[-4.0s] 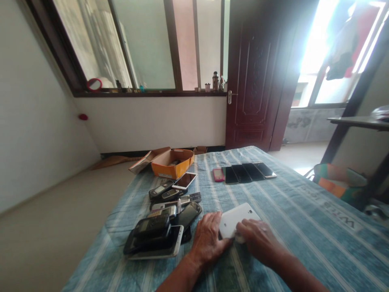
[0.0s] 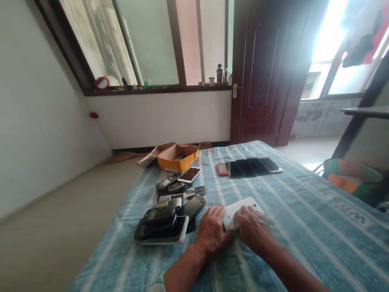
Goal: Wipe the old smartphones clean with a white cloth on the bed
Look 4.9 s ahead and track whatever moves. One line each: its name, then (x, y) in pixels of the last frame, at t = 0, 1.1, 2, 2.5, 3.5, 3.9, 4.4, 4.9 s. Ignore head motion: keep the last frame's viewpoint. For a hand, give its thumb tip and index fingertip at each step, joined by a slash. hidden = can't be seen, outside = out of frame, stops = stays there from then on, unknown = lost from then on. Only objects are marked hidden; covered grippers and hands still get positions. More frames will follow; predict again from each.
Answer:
small white cloth: (236, 221) (233, 229) (233, 225) (247, 208) (235, 207) (240, 203) (225, 207) (225, 205)
left hand: (233, 232)/(228, 212) (233, 232)/(227, 211) (225, 221)/(233, 220) (223, 216)/(226, 209) (231, 230)/(225, 200) (230, 230)/(226, 201) (230, 228)/(222, 197) (230, 227)/(222, 195)
right hand: (242, 220)/(238, 224) (239, 230)/(235, 232) (240, 230)/(230, 226) (253, 211)/(245, 211) (236, 206)/(232, 206) (241, 203)/(239, 204) (226, 208)/(223, 208) (226, 205)/(224, 204)

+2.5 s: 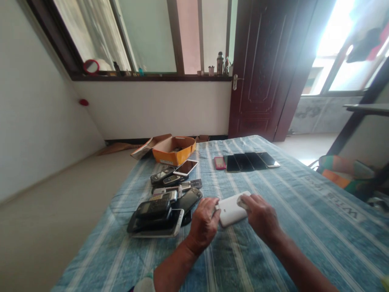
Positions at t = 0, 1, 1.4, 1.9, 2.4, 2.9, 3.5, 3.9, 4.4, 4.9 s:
small white cloth: (244, 203) (231, 201) (236, 198) (221, 201) (221, 199) (237, 191) (246, 191) (251, 197) (245, 194) (241, 192)
left hand: (219, 211)/(222, 203) (226, 224)/(221, 195) (225, 224)/(222, 196) (225, 222)/(218, 191) (225, 221)/(219, 189) (224, 222)/(219, 191) (222, 225)/(220, 194) (221, 226)/(218, 196) (222, 232)/(218, 201) unknown
right hand: (249, 206)/(241, 205) (233, 201)/(228, 200) (238, 198)/(235, 199) (222, 202)/(219, 202) (223, 199)/(220, 199) (239, 191)/(236, 192) (249, 189)/(246, 192) (255, 195)/(252, 199) (247, 196)/(241, 197) (244, 193)/(236, 189)

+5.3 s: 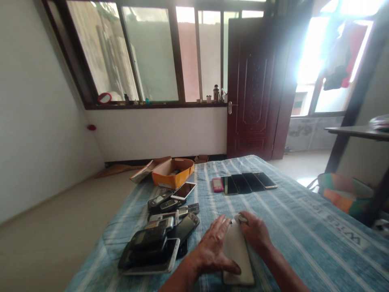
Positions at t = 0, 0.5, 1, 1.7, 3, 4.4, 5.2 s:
white smartphone: (236, 250) (237, 249) (240, 248) (239, 249) (239, 246) (238, 235) (240, 235)
small white cloth: (241, 219) (243, 218) (238, 215) (242, 221) (262, 233) (264, 217) (252, 229)
left hand: (239, 275)/(229, 219) (231, 288)/(231, 222) (239, 283)/(230, 219) (239, 281)/(230, 217) (236, 272)/(234, 221) (250, 256)/(234, 227) (238, 261)/(229, 220)
right hand: (244, 219)/(237, 218) (246, 220)/(242, 221) (239, 215)/(234, 215) (246, 224)/(245, 229) (259, 230)/(256, 229) (265, 217)/(259, 214) (256, 229)/(248, 227)

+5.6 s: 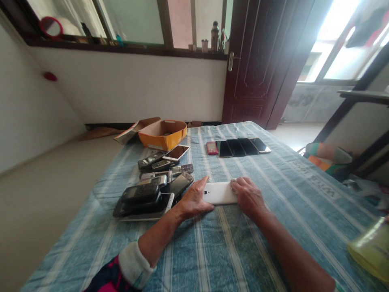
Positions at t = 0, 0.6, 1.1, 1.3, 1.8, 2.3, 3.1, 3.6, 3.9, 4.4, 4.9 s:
small white cloth: (234, 187) (208, 194) (211, 198) (226, 194) (221, 197) (221, 193) (233, 189) (218, 190) (235, 189) (227, 190) (219, 194)
right hand: (236, 188)/(230, 187) (211, 198)/(207, 199) (215, 204)/(211, 206) (227, 198)/(223, 204) (224, 201)/(220, 206) (226, 195)/(223, 198) (234, 190)/(232, 191) (218, 196)/(216, 197) (237, 191)/(234, 192) (227, 192)/(225, 193) (221, 197)/(219, 200)

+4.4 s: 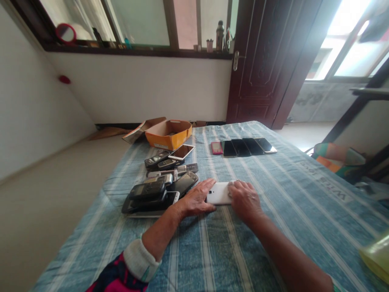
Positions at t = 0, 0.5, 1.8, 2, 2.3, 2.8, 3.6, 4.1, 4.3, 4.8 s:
small white cloth: (231, 190) (223, 193) (217, 197) (225, 199) (217, 198) (215, 198) (227, 204) (221, 197) (231, 190) (224, 194)
right hand: (232, 192)/(230, 192) (225, 196)/(223, 199) (219, 200)/(219, 206) (228, 199)/(227, 205) (218, 201)/(218, 206) (218, 202)/(218, 205) (230, 202)/(228, 209) (223, 200)/(220, 202) (234, 193)/(231, 196) (224, 199)/(222, 200)

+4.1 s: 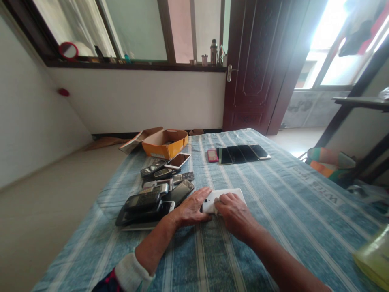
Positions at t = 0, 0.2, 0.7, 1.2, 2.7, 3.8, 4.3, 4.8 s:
small white cloth: (217, 206) (227, 198) (220, 203) (222, 200) (208, 212) (246, 206) (224, 207) (226, 194)
left hand: (209, 219)/(213, 191) (209, 220)/(214, 191) (209, 220)/(213, 191) (209, 221)/(213, 191) (204, 222)/(215, 189) (210, 221)/(216, 193) (211, 215)/(216, 193) (212, 216)/(211, 183)
right hand: (220, 209)/(217, 211) (230, 201)/(227, 205) (221, 207)/(219, 209) (223, 204)/(220, 206) (209, 224)/(208, 225) (255, 215)/(241, 212) (228, 207)/(219, 208) (229, 195)/(222, 194)

